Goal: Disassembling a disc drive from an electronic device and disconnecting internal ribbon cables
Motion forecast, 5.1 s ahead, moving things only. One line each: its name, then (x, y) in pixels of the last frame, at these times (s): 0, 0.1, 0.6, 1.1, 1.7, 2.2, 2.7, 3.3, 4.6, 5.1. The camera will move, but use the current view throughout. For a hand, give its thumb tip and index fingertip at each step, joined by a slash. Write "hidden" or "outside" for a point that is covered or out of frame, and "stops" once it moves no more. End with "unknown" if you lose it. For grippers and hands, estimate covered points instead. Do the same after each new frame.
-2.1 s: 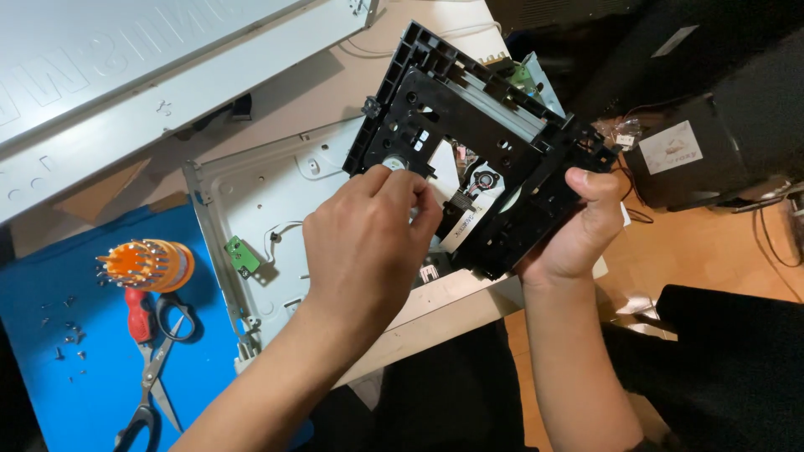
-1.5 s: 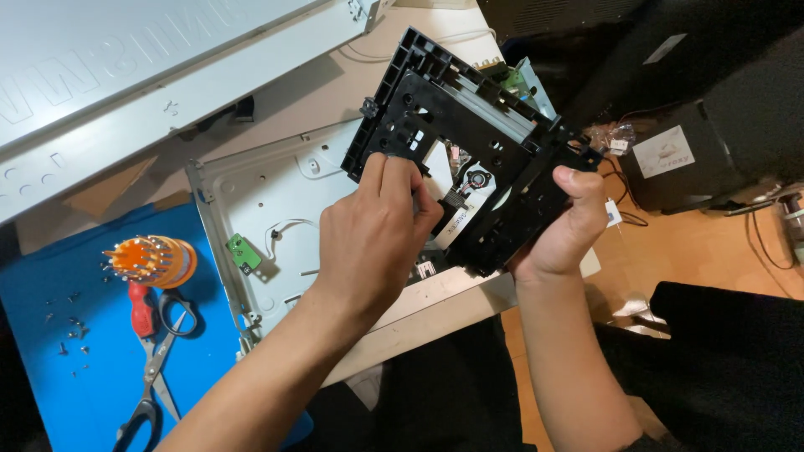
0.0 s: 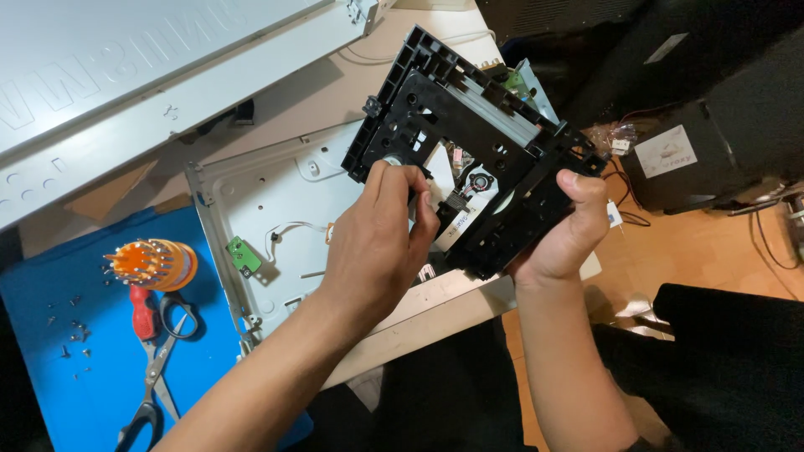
left hand: (422, 200)/(416, 196) (423, 205)/(418, 197) (432, 203)/(427, 215) (427, 187)/(428, 196) (423, 204)/(427, 198) (426, 209)/(425, 204) (429, 209)/(427, 208) (440, 199)/(421, 172) (436, 213)/(391, 202) (451, 216)/(390, 213)
right hand: (564, 180)/(549, 186) (565, 177)/(542, 163) (567, 176)/(542, 167) (565, 177)/(543, 171) (567, 174)/(537, 159) (566, 171)/(544, 164) (564, 172)/(535, 158) (566, 169)/(535, 155) (564, 170)/(530, 144) (561, 171)/(539, 166)

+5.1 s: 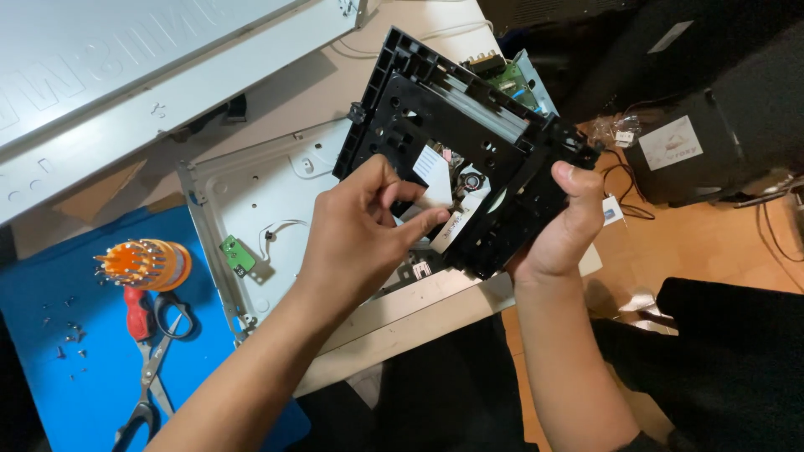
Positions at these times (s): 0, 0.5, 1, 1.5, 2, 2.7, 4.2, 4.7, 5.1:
black plastic disc drive: (464, 156) (455, 159) (456, 156) (457, 153) (456, 153) (457, 154) (480, 146) (487, 151) (476, 151)
wide white ribbon cable: (433, 177) (425, 178) (425, 176) (421, 175) (417, 175) (399, 172) (421, 181) (444, 193) (448, 189)
left hand: (442, 215)/(378, 213) (430, 213)/(367, 219) (423, 214)/(363, 215) (424, 211)/(370, 219) (419, 208)/(374, 216) (377, 191)/(364, 176) (401, 197)/(405, 204) (405, 197)/(408, 217) (418, 188)/(405, 193)
right hand: (555, 166)/(531, 162) (550, 166)/(501, 127) (550, 166)/(495, 124) (557, 166)/(533, 169) (555, 163)/(522, 142) (554, 162)/(523, 145) (571, 173)/(546, 143) (601, 150)/(585, 120) (590, 162)/(565, 138)

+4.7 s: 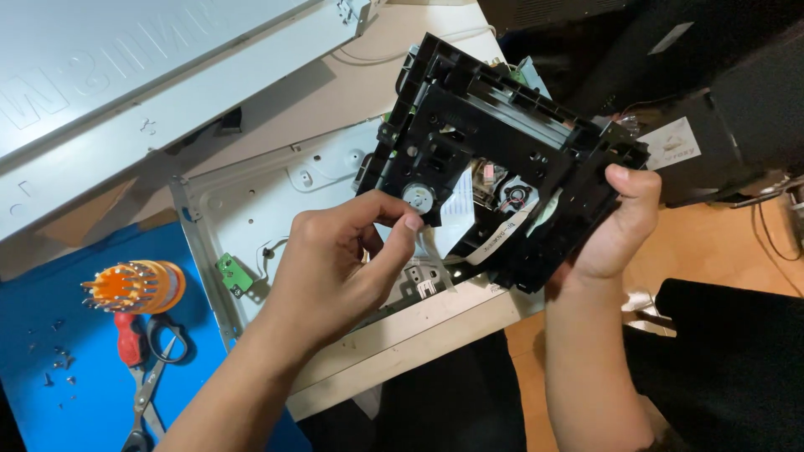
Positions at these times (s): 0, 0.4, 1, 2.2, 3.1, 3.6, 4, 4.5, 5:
wide white ribbon cable: (455, 216) (456, 206) hidden (462, 194) (479, 195) (474, 185) (481, 214) (476, 192) (472, 213)
left hand: (414, 221)/(417, 240) (427, 210)/(414, 215) (462, 188)/(439, 203) (509, 228)/(492, 202) (503, 264)/(521, 243) (493, 223)/(502, 198) (501, 227)/(490, 192) (347, 242)/(355, 247) (314, 295)/(342, 278)
right hand: (618, 169)/(600, 137) (606, 182)/(580, 156) (615, 184)/(571, 107) (615, 183)/(568, 110) (626, 186)/(580, 113) (617, 178)/(566, 110) (626, 183)/(575, 110) (616, 197)/(593, 120) (618, 197)/(580, 120)

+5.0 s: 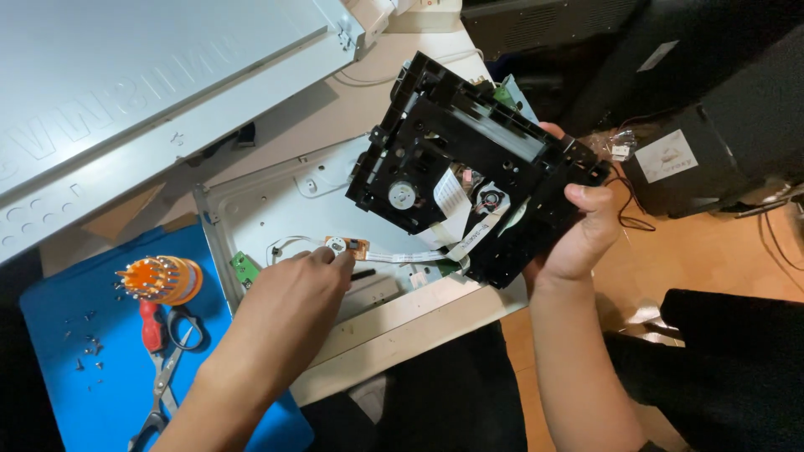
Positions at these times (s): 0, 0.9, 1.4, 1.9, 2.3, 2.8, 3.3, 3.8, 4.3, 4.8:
wide white ribbon cable: (452, 207) (442, 184) (436, 184) (440, 180) (451, 225) (441, 189) (439, 189) (435, 186) (449, 226) (437, 191)
small black-handled screwdriver: (358, 276) hidden hidden hidden hidden hidden hidden hidden (421, 189) (452, 215)
left hand: (316, 287)/(341, 272) (448, 208)/(461, 205) (452, 205)/(462, 189) (446, 204)/(455, 177) (427, 204)/(452, 191) (440, 205)/(450, 199) (445, 210)/(449, 195) (444, 214)/(452, 200) (462, 185)/(438, 190) (470, 217)/(464, 207)
right hand: (574, 188)/(540, 124) (568, 188)/(533, 125) (557, 187)/(526, 125) (557, 185)/(526, 124) (554, 187)/(526, 127) (557, 188)/(528, 125) (557, 189)/(525, 127) (551, 191)/(520, 131) (568, 193)/(530, 132) (563, 191)/(525, 132)

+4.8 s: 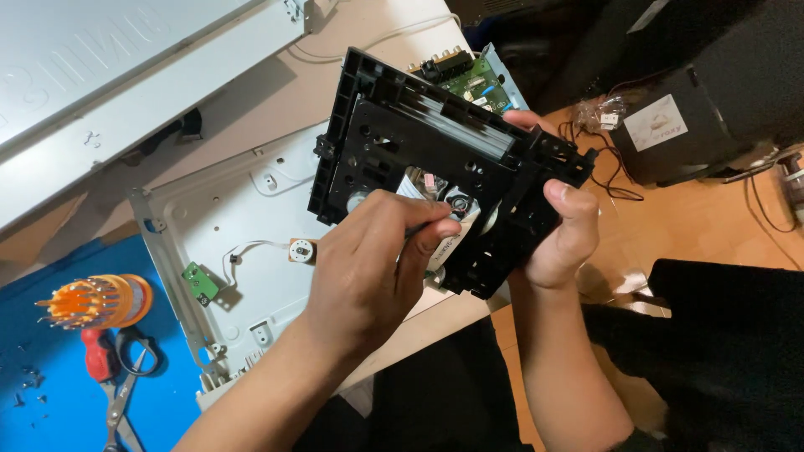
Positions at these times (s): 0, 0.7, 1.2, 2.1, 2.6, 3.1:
wide white ribbon cable: (410, 190) (408, 186) (406, 187) (403, 190) (414, 217) (411, 216)
small black-handled screwdriver: (425, 226) (425, 224) hidden hidden (347, 164) (336, 164)
left hand: (446, 227)/(439, 212) (445, 214)/(435, 217) (444, 210)/(444, 221) (451, 218)/(474, 201) (313, 149)/(315, 140) (287, 146)/(304, 143)

